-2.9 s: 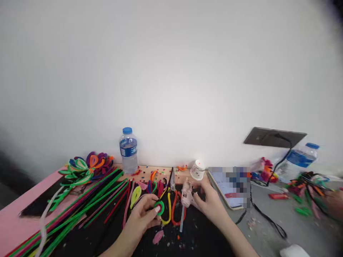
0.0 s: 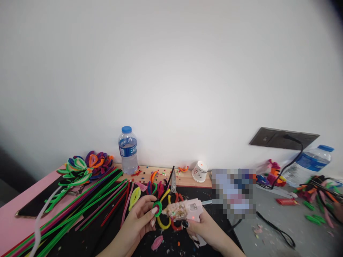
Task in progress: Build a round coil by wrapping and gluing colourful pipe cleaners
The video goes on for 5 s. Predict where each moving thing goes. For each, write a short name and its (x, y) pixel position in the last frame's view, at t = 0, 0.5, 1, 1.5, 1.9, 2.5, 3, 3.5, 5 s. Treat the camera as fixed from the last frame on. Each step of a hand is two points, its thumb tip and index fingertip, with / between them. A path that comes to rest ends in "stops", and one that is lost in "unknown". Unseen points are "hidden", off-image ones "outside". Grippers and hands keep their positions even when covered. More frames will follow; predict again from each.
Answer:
right hand: (182, 221)/(181, 210) (184, 216)/(182, 209) (184, 215)/(182, 209) (185, 214)/(185, 211) (185, 216)/(182, 208) (184, 219)/(182, 210) (183, 220)/(181, 210) (183, 229)/(178, 214) (180, 230)/(174, 216)

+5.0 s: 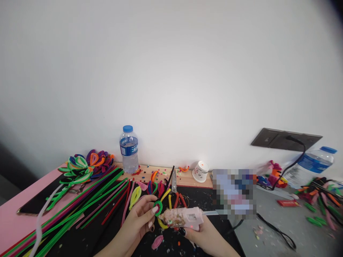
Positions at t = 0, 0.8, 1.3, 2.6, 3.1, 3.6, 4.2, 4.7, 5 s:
pink hot glue gun: (186, 218) (190, 211) (192, 209) (190, 198) stops
green and pink pipe cleaner coil with black tail: (158, 208) (158, 210) (156, 206) (165, 229) (162, 220) (160, 217) stops
left hand: (159, 206)/(157, 200) (159, 208)/(157, 202) (157, 206)/(155, 200) (166, 225)/(165, 221) (163, 218)/(163, 214) stops
right hand: (180, 231)/(173, 216) (183, 220)/(177, 207) (185, 215)/(180, 207) (190, 215)/(186, 201) (183, 219)/(184, 224) (179, 229)/(177, 235) (178, 234)/(174, 240) (177, 235)/(172, 239) (176, 237)/(171, 241)

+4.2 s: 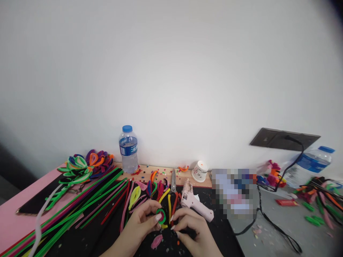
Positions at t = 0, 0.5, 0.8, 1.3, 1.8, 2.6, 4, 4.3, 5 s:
green and pink pipe cleaner coil with black tail: (160, 216) (160, 217) (160, 217) (161, 218) (162, 220) (162, 222) (161, 224) stops
left hand: (163, 214)/(161, 210) (162, 215)/(161, 210) (163, 216)/(161, 211) (163, 217)/(160, 210) (164, 220)/(160, 211) (166, 227)/(164, 212) (167, 233)/(163, 212) (167, 234)/(162, 216) (165, 236)/(161, 218)
right hand: (177, 233)/(174, 238) (177, 234)/(172, 238) (176, 235)/(171, 239) (173, 235)/(170, 239) (170, 237)/(170, 241) (173, 233)/(172, 236) stops

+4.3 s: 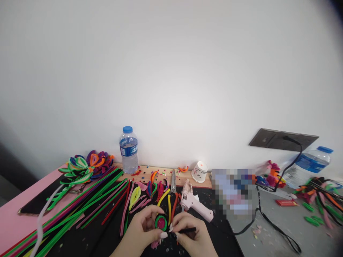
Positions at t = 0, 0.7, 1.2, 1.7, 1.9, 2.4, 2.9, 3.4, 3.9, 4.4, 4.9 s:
green and pink pipe cleaner coil with black tail: (161, 223) (161, 224) (161, 224) (160, 225) (160, 223) (162, 218) stops
left hand: (167, 233)/(162, 216) (165, 235)/(161, 218) (163, 236)/(161, 218) (164, 237)/(161, 220) (164, 237)/(162, 215) (163, 221)/(162, 204) (162, 220)/(163, 206) (162, 220)/(163, 207) (161, 219)/(163, 204) (162, 220)/(163, 208) (162, 220)/(163, 204)
right hand: (172, 234)/(172, 236) (174, 234)/(173, 235) (174, 234)/(173, 235) (173, 235)/(172, 235) (173, 235)/(173, 235) (176, 229)/(176, 229) stops

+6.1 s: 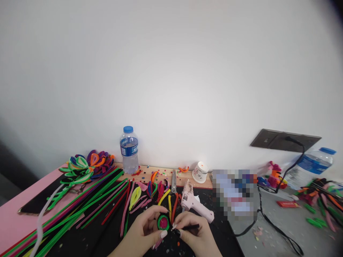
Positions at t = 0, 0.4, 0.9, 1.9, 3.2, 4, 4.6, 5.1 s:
pink hot glue gun: (190, 198) (190, 198) (190, 198) (189, 198) (191, 209) stops
green and pink pipe cleaner coil with black tail: (163, 223) (164, 226) (165, 230) (158, 211) (159, 213) (158, 211) (156, 210) (158, 212)
left hand: (167, 232)/(167, 214) (168, 237)/(167, 221) (168, 244)/(168, 225) (162, 217)/(159, 205) (162, 219)/(159, 206) (162, 216)/(158, 203) (161, 214)/(157, 202) (162, 218)/(158, 205)
right hand: (176, 232)/(176, 231) (178, 227)/(178, 227) (181, 218)/(181, 220) (197, 207)/(193, 192) (184, 219)/(182, 205) (182, 219)/(181, 208) (181, 221)/(181, 209) (181, 218)/(180, 210)

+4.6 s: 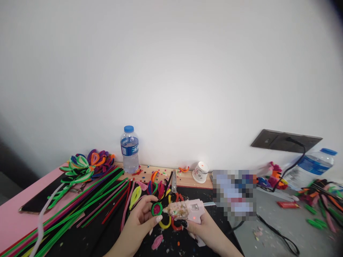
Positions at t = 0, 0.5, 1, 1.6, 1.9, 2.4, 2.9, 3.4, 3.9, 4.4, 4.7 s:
pink hot glue gun: (189, 211) (190, 209) (190, 209) (189, 210) (189, 210) (192, 207) (195, 198) (194, 193) stops
green and pink pipe cleaner coil with black tail: (156, 209) (158, 211) (158, 213) (157, 210) (157, 210) (157, 210) (157, 210) (158, 212) (161, 216) (164, 228) (165, 229)
left hand: (161, 214)/(157, 202) (162, 217)/(158, 205) (162, 219)/(159, 206) (161, 215)/(157, 203) (161, 216)/(157, 203) (161, 215)/(157, 203) (161, 216)/(158, 204) (162, 217)/(158, 205) (164, 224)/(162, 210) (166, 241)/(167, 225) (165, 243)/(166, 227)
right hand: (181, 221)/(181, 209) (181, 218)/(180, 209) (181, 217)/(180, 210) (181, 221)/(182, 211) (181, 220)/(181, 210) (182, 215)/(182, 205) (198, 202)/(194, 197) (200, 201)/(198, 192) (198, 203)/(195, 189) (187, 213)/(187, 212) (187, 214)/(189, 215)

